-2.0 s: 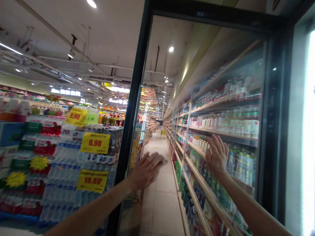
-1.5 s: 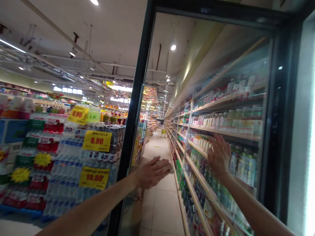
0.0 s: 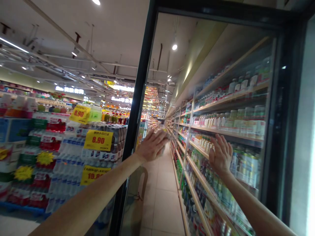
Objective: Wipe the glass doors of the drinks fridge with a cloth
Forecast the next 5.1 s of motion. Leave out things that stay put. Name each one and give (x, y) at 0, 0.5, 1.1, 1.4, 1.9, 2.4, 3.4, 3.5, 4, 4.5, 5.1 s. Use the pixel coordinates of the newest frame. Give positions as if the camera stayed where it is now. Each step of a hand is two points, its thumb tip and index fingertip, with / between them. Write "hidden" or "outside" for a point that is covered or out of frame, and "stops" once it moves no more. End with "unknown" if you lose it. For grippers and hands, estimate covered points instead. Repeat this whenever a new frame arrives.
small pale cloth: (161, 138) (156, 130) (169, 139) (165, 130) (174, 129) (181, 138) (182, 131) (182, 131) (231, 138) (219, 152) (242, 181)
black-framed glass fridge door: (204, 128) (204, 128) (205, 128) (204, 128) (204, 128) (205, 128) (198, 124) (196, 124) (193, 124) (189, 126) (188, 133)
left hand: (163, 148)/(170, 139) (159, 140)/(164, 130) (169, 149)/(176, 140) (168, 139)/(173, 130) (178, 138)/(182, 128) (183, 146)/(189, 136) (182, 142)/(186, 126) (178, 148)/(181, 128) (163, 147)/(164, 133) (164, 168)/(169, 157) (165, 172)/(169, 161)
right hand: (211, 148)/(210, 138) (210, 148)/(210, 138) (211, 149)/(211, 137) (210, 148)/(210, 137) (210, 148)/(211, 138) (211, 148)/(211, 138) (190, 153)/(190, 139) (179, 152)/(179, 137) (225, 146)/(225, 140) (212, 164)/(208, 152) (227, 182)/(231, 170)

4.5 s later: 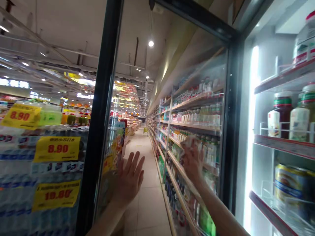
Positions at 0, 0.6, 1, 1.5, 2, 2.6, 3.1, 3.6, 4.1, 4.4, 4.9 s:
small pale cloth: (190, 146) (208, 167) (191, 173) (203, 181) (195, 171) (210, 175) (206, 178) (204, 179) (209, 182) (164, 194) (163, 189)
black-framed glass fridge door: (165, 125) (164, 131) (163, 135) (164, 137) (166, 136) (171, 136) (170, 137) (172, 137) (172, 136) (172, 138) (174, 136)
left hand: (141, 170)/(145, 158) (143, 173)/(145, 161) (142, 180)/(144, 167) (143, 183)/(144, 170) (144, 183)/(144, 170) (145, 183)/(145, 169) (145, 183)/(145, 169) (145, 183)/(145, 169) (145, 185)/(146, 171) (144, 185)/(145, 171) (139, 190)/(144, 176)
right hand: (186, 157)/(182, 147) (198, 170)/(200, 159) (187, 180)/(183, 169) (195, 189)/(195, 176) (189, 175)/(191, 164) (203, 175)/(210, 165) (197, 178)/(204, 168) (198, 179)/(203, 168) (203, 182)/(209, 171) (164, 201)/(157, 191) (164, 193)/(157, 183)

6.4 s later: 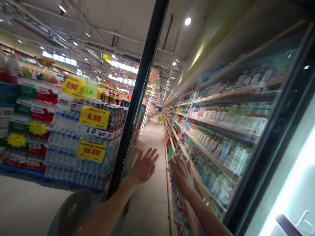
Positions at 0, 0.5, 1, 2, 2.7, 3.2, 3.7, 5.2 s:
small pale cloth: (178, 165) (181, 163) (244, 161) (244, 159) (223, 147) (220, 139) (233, 136) (216, 150)
black-framed glass fridge door: (201, 123) (201, 123) (196, 119) (192, 118) (189, 119) (189, 116) (190, 114) (196, 119)
left hand: (154, 164)/(158, 155) (156, 163)/(160, 153) (165, 157)/(170, 146) (165, 155)/(171, 145) (166, 156)/(172, 146) (168, 149)/(174, 139) (170, 137)/(175, 125) (169, 138)/(173, 127)
right hand: (176, 168)/(170, 159) (179, 168)/(175, 158) (231, 160)/(238, 150) (232, 159)/(240, 150) (212, 152)/(214, 141) (213, 145)/(215, 134) (222, 139)/(225, 129) (206, 154)/(210, 145)

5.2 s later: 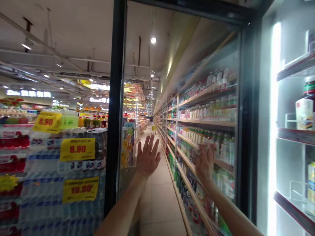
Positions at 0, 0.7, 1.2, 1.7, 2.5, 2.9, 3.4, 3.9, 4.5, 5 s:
small pale cloth: (206, 150) (209, 139) (207, 147) (225, 141) (223, 142) (226, 142) (229, 153) (223, 153) (208, 163) (214, 165)
black-framed glass fridge door: (180, 126) (174, 142) (177, 147) (175, 149) (174, 151) (174, 148) (174, 141) (171, 135) stops
left hand: (159, 152)/(159, 140) (160, 151)/(158, 138) (161, 151)/(158, 138) (161, 151)/(158, 137) (166, 157)/(162, 142) (165, 155)/(162, 142) (163, 156)/(164, 143) (163, 157)/(165, 145) (164, 163)/(166, 152) (163, 166)/(168, 156)
right hand: (199, 157)/(199, 146) (198, 151)/(194, 141) (204, 155)/(202, 146) (218, 146)/(220, 136) (217, 147)/(219, 134) (220, 146)/(224, 137) (220, 156)/(223, 146) (214, 156)/(217, 145) (202, 169)/(203, 157) (208, 171)/(211, 158)

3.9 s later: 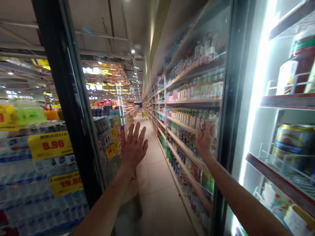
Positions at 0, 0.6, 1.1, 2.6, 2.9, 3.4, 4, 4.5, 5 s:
small pale cloth: (207, 128) (193, 140) (199, 141) (197, 144) (199, 142) (198, 127) (208, 111) (213, 108) (193, 104)
black-framed glass fridge door: (154, 116) (153, 117) (153, 117) (153, 117) (154, 116) (153, 112) (156, 106) (157, 106) (158, 109)
left hand: (146, 140)/(146, 127) (148, 146)/(148, 134) (147, 149)/(150, 138) stops
right hand: (199, 132)/(202, 121) (187, 146)/(188, 134) (193, 146)/(196, 135) (191, 151)/(194, 139) (193, 147)/(194, 136) (192, 133)/(191, 123) (201, 117)/(203, 107) (208, 111)/(208, 100) (188, 111)/(188, 98)

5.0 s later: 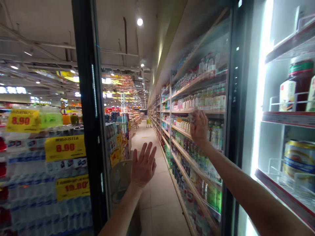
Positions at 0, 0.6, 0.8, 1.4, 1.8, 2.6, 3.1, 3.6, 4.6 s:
small pale cloth: (197, 116) (195, 102) (155, 119) (151, 131) (198, 103) (159, 145) (153, 115) (142, 107) (147, 147)
black-framed glass fridge door: (164, 119) (165, 119) (164, 119) (164, 115) (163, 114) (171, 115) (173, 105) (179, 105) (164, 105)
left hand: (153, 159)/(157, 147) (153, 159)/(156, 147) (153, 159)/(157, 148) (141, 157)/(145, 146) (142, 157)/(144, 146) (141, 159)/(144, 148) (162, 130)/(157, 117) (145, 123)/(149, 109) (143, 154)/(148, 146)
right hand: (192, 123)/(193, 110) (190, 109)/(191, 97) (160, 127)/(150, 118) (160, 130)/(150, 124) (194, 110)/(195, 99) (165, 148)/(153, 145) (165, 122)/(162, 105) (175, 114)/(175, 100) (174, 117)/(173, 100)

